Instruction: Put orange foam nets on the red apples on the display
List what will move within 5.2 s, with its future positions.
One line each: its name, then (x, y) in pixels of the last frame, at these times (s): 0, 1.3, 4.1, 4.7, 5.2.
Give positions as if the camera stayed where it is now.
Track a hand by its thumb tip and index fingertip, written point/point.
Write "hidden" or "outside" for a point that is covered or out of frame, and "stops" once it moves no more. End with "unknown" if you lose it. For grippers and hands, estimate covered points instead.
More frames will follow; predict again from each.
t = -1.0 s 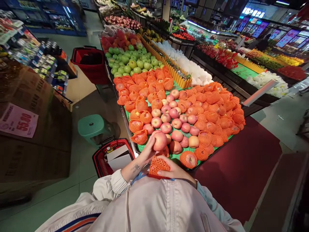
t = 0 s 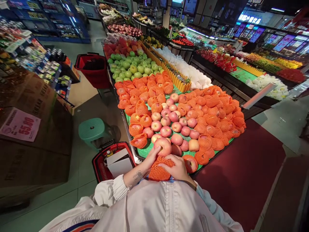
orange foam net: (160, 169) (163, 157) (162, 159) (161, 152) (169, 157)
red apple: hidden (163, 156) (162, 159) (161, 153) (169, 157)
right hand: (159, 163)/(162, 161) (163, 167)/(166, 146) (174, 157)/(170, 155) (170, 153)/(168, 151) unknown

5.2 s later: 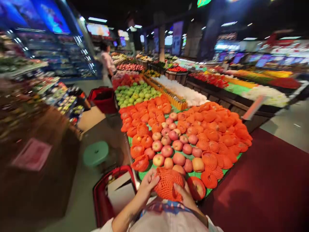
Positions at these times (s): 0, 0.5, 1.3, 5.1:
orange foam net: (168, 184) (162, 182) (154, 180) hidden
red apple: (168, 184) (162, 182) (154, 180) hidden
left hand: (157, 180)/(153, 185) (164, 202)/(160, 177) (146, 191)/(150, 168) unknown

